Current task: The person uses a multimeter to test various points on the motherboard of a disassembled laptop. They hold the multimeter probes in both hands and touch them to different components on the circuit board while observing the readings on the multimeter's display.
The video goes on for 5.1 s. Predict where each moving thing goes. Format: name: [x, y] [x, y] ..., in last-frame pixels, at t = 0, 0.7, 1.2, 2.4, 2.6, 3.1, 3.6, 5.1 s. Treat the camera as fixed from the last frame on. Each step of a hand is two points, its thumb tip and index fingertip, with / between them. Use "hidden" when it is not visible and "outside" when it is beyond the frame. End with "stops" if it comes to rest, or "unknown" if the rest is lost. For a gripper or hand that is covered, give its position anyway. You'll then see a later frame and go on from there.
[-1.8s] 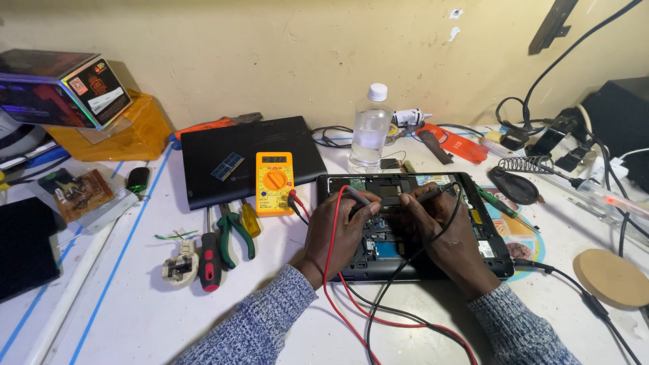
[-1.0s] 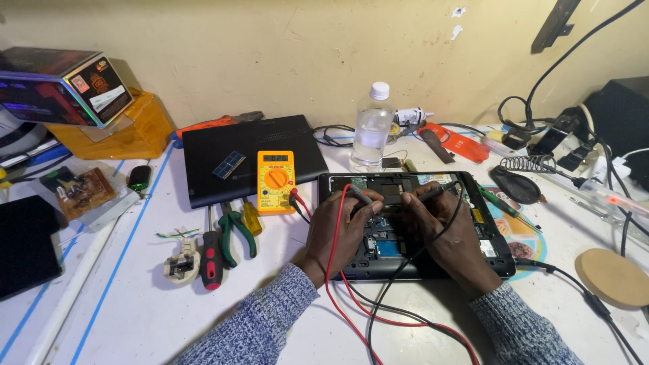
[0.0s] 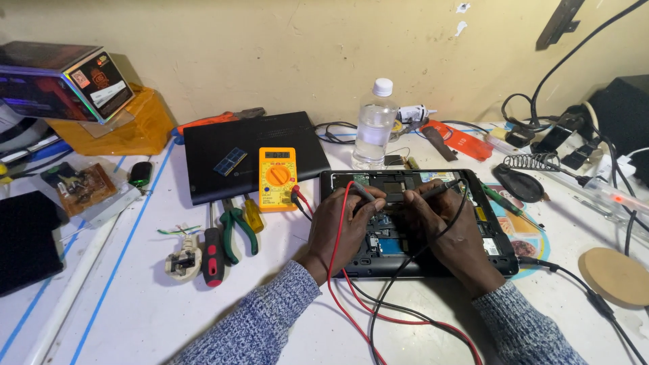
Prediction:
grey multimeter probe with red lead: [363, 192] [365, 191] [365, 190] [363, 188] [364, 190] [290, 204] [273, 218] [303, 202]
left hand: [380, 197]/[386, 194] [377, 200]/[381, 199] [376, 201]/[381, 202] [374, 197]/[382, 203] [375, 199]/[382, 202] [311, 199]/[321, 197] [292, 212]/[301, 212] [318, 205]/[319, 213]

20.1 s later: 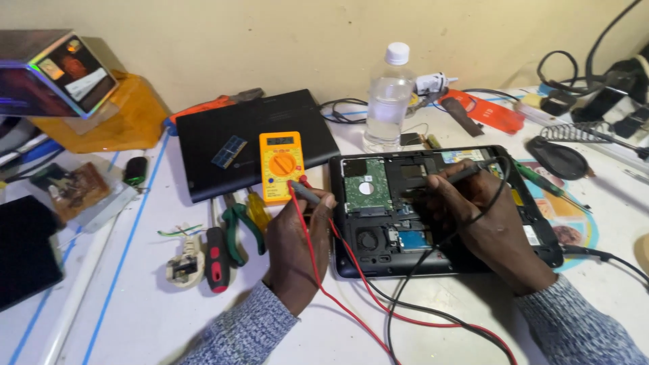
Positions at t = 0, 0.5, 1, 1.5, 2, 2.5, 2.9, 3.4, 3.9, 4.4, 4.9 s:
grey multimeter probe with black lead: [461, 174] [463, 174] [462, 176] [500, 182] [486, 195] [462, 193] [467, 203] stops
right hand: [430, 178]/[434, 188] [431, 180]/[434, 190] [430, 179]/[432, 189] [461, 179]/[464, 183] [450, 198]/[452, 190] [429, 200]/[431, 202] [434, 205]/[445, 213] [433, 204]/[437, 212] stops

